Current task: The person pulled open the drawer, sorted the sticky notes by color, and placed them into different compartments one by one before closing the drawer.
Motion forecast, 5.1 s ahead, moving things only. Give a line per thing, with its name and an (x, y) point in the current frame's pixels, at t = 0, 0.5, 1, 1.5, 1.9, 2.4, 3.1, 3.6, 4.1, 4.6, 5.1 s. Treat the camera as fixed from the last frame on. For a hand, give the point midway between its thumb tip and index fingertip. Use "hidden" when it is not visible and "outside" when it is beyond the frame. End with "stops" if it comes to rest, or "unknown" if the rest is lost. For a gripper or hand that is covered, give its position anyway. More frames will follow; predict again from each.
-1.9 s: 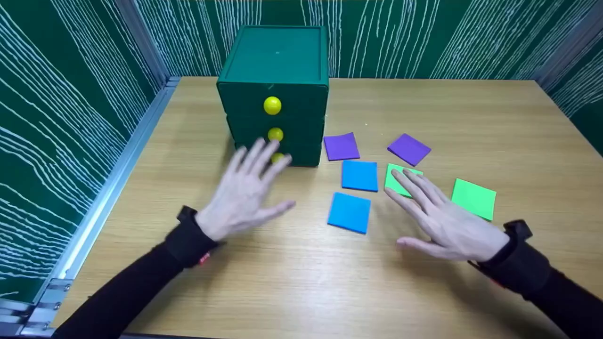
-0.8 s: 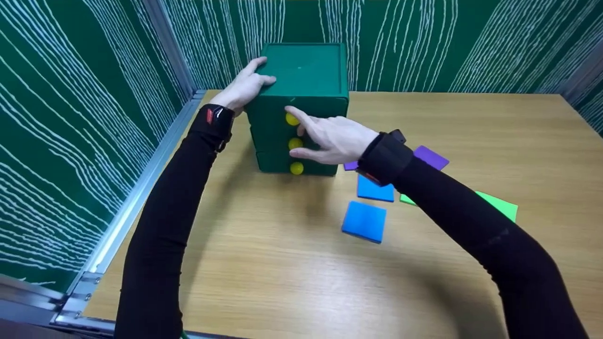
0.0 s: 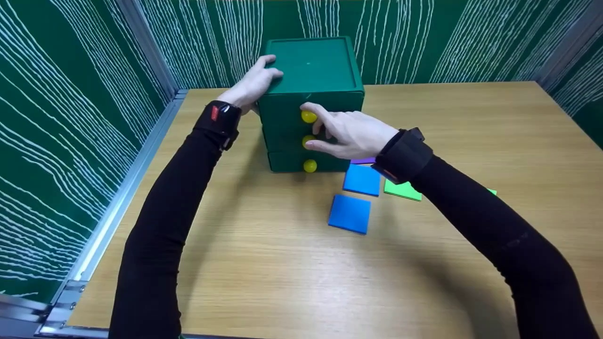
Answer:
green drawer with yellow knob: (310, 109) (309, 120) (310, 129) stops
blue sticky note pad: (350, 214) (350, 214) (350, 214) (350, 214) (347, 212) (349, 225) (348, 202) (294, 99) (277, 104) (283, 123) (283, 123)
right hand: (316, 127) (316, 142) (317, 164) (353, 219) (360, 219) (361, 230) (370, 209) (326, 108) (316, 107) (344, 115) (356, 126)

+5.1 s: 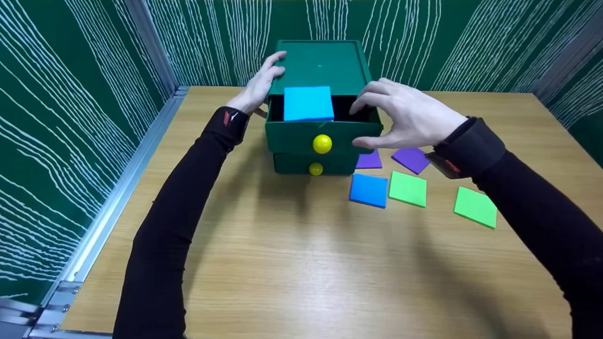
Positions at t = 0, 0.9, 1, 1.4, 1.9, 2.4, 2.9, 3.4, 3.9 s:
blue sticky note pad: (368, 190) (368, 190) (368, 190) (368, 190) (368, 190) (370, 190) (372, 198) (371, 197) (365, 126)
right hand: (369, 128) (374, 140) (378, 137) (403, 126) (405, 153) (384, 190) (383, 198) (385, 199) (384, 132)

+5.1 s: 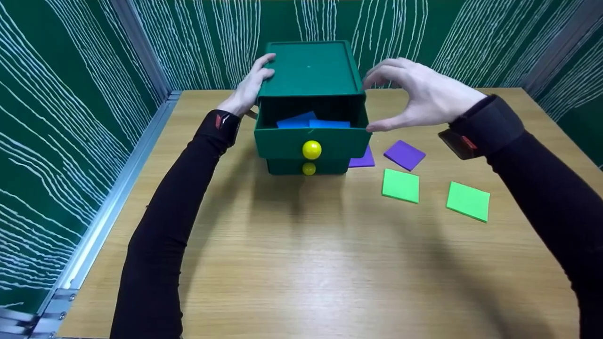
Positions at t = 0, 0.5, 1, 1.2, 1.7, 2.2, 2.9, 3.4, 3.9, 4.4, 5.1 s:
green drawer with yellow knob: (312, 138) (312, 138) (312, 138) (312, 138) (312, 138) (312, 138) (312, 138) (312, 138) (315, 116) (313, 109) (313, 109)
right hand: (380, 108) (403, 124) (401, 148) (399, 163) (389, 190) (372, 205) unknown

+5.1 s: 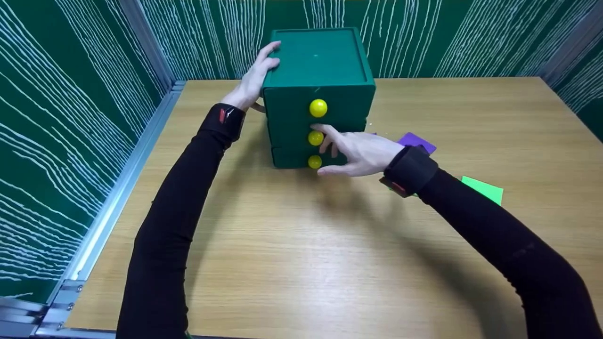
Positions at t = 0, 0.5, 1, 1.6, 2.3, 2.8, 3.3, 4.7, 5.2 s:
green drawer with yellow knob: (316, 135) (317, 139) (317, 157) (317, 167) stops
green sticky note pad: (409, 180) (409, 180) (409, 180) (409, 180) (409, 180) (410, 179) (410, 188) (307, 138) (290, 139)
right hand: (326, 150) (326, 158) (330, 189) (338, 226) (404, 187) (417, 186) (415, 191) (321, 149) (303, 147)

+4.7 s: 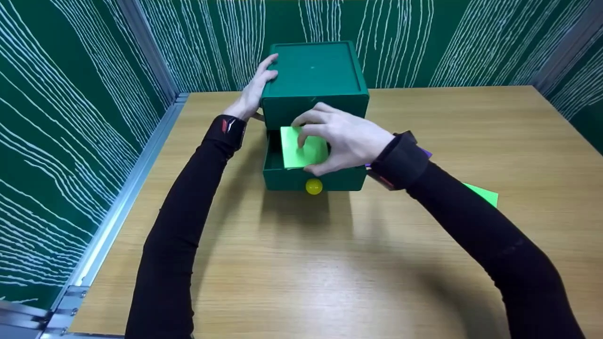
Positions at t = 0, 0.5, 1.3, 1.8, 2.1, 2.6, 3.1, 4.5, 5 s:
green sticky note pad: (303, 147) (289, 149) (286, 163) stops
green sticky note pad: (483, 196) (483, 196) (483, 196) (469, 202) (461, 197) (401, 158) (343, 151) (314, 157) (314, 157)
right hand: (317, 157) (300, 156) (432, 169) (484, 206) (478, 203) (426, 164) (364, 155) (386, 153) (399, 169)

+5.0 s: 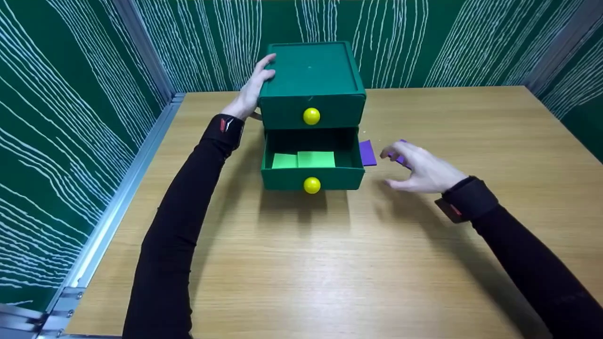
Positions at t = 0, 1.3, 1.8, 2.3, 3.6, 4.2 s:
green drawer with yellow knob: (312, 173) (313, 157) (312, 142) stops
green drawer with yellow knob: hidden hidden (309, 165) (310, 165) (312, 189) (312, 199)
right hand: (396, 168) (352, 196) (342, 171) (330, 182) (323, 211) (334, 236)

